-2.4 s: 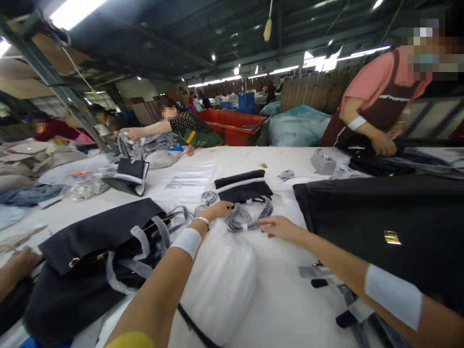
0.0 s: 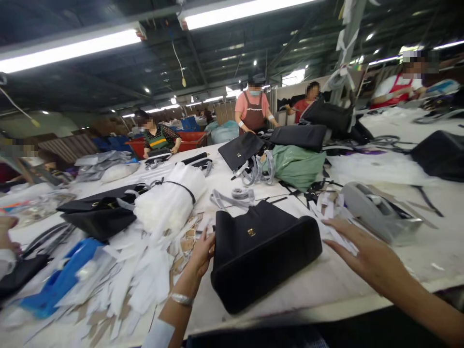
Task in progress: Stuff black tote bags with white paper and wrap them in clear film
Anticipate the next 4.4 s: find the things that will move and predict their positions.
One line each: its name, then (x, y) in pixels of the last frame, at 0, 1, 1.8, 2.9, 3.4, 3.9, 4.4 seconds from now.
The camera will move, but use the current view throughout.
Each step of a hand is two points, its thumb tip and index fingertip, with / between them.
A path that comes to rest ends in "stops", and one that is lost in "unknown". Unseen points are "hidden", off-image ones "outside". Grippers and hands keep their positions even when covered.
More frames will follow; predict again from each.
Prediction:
black tote bag with gold clasp: hidden (270, 263) (255, 249) (262, 251) (264, 250) (264, 249) (265, 257)
right hand: (324, 243)/(318, 223) (249, 213)/(252, 206) (257, 213)/(258, 215) (263, 203)/(265, 203) (265, 202)/(260, 201) (255, 215)/(251, 217) (254, 218)/(248, 219)

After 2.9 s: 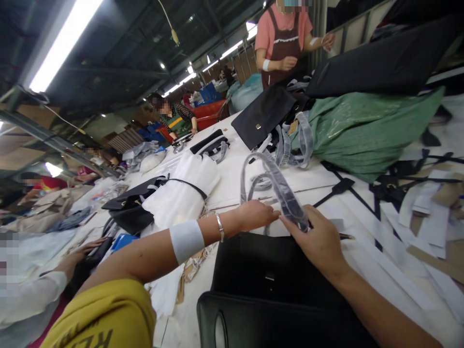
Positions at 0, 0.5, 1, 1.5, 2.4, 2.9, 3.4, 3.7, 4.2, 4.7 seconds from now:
black tote bag with gold clasp: (279, 295) (281, 298) (280, 297) (283, 306) (296, 337) (298, 341) (298, 330) (297, 329) (296, 326) (293, 342)
left hand: (267, 217)/(269, 219) (255, 220)/(263, 220) (269, 214)/(277, 205) (282, 197)/(272, 183) (281, 208)/(276, 205) (267, 282)/(272, 278) (265, 296)/(272, 301) (275, 289)/(273, 299) (271, 282)/(266, 290) (274, 311)/(268, 293)
right hand: (284, 217)/(288, 216) (286, 218)/(279, 214) (272, 229)/(267, 230) (270, 237)/(262, 235) (266, 237)/(261, 214) (276, 243)/(261, 241) (270, 264)/(270, 268) (269, 269)/(270, 271) (263, 269)/(267, 273) (274, 232)/(268, 230)

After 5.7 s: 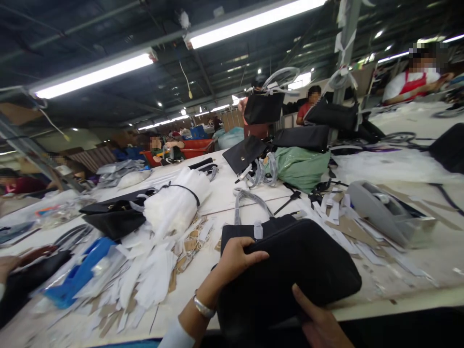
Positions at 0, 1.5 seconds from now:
black tote bag with gold clasp: (286, 266) (272, 266)
right hand: (295, 282)/(285, 266) (309, 281)/(291, 254)

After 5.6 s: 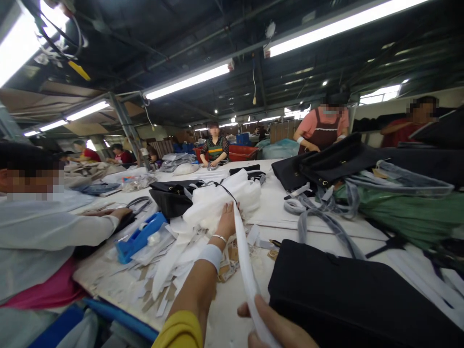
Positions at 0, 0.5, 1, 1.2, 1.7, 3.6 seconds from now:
black tote bag with gold clasp: (348, 295) (348, 295) (348, 295) (348, 295) outside (334, 340)
long white wrapping strip: (246, 266) (313, 261) (386, 255) (356, 278) (351, 305) hidden
left hand: (241, 220)/(243, 212) (247, 217)/(245, 211) (371, 279)/(368, 261) (338, 277)/(335, 262) outside/(305, 283) (279, 299)/(270, 290)

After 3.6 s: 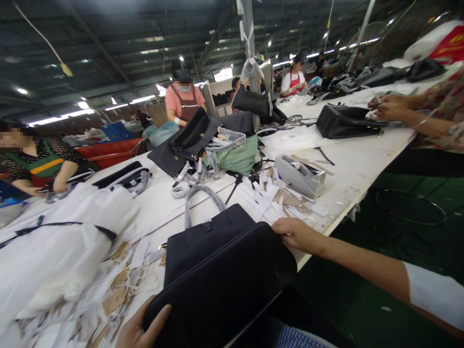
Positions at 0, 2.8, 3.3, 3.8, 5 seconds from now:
black tote bag with gold clasp: (221, 276) (159, 170) (219, 258) (227, 265) (227, 264)
long white wrapping strip: hidden (20, 96) (281, 203) stops
left hand: (167, 302)/(165, 297) (142, 236)/(140, 204) unknown
right hand: (276, 235)/(265, 239) (168, 208)/(165, 181) (206, 277)/(196, 265) (216, 284)/(200, 274) (215, 285)/(199, 273)

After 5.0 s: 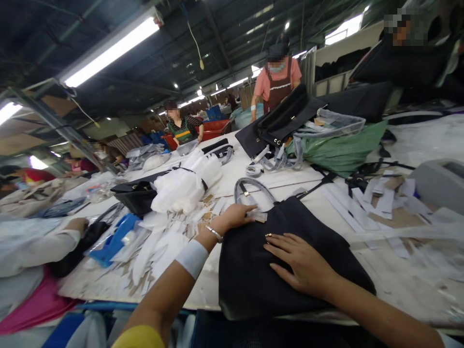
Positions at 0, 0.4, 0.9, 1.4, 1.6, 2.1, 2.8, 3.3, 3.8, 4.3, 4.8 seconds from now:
left hand: (252, 222)/(259, 208) (225, 201)/(223, 195) (251, 197)/(249, 199) (256, 185)/(253, 187) (258, 180)/(255, 184) (272, 246)/(279, 243) (264, 243)/(273, 235) (267, 226)/(271, 228) (269, 227)/(268, 225) (265, 232)/(271, 230) (252, 228)/(259, 219)
right hand: (275, 265)/(262, 246) (275, 263)/(263, 247) (275, 263)/(263, 246) (275, 264)/(264, 248) (275, 263)/(265, 248) (282, 253)/(274, 252) (275, 261)/(271, 248) (276, 263)/(271, 251) (279, 260)/(270, 248) (277, 255)/(269, 243) (275, 262)/(263, 242)

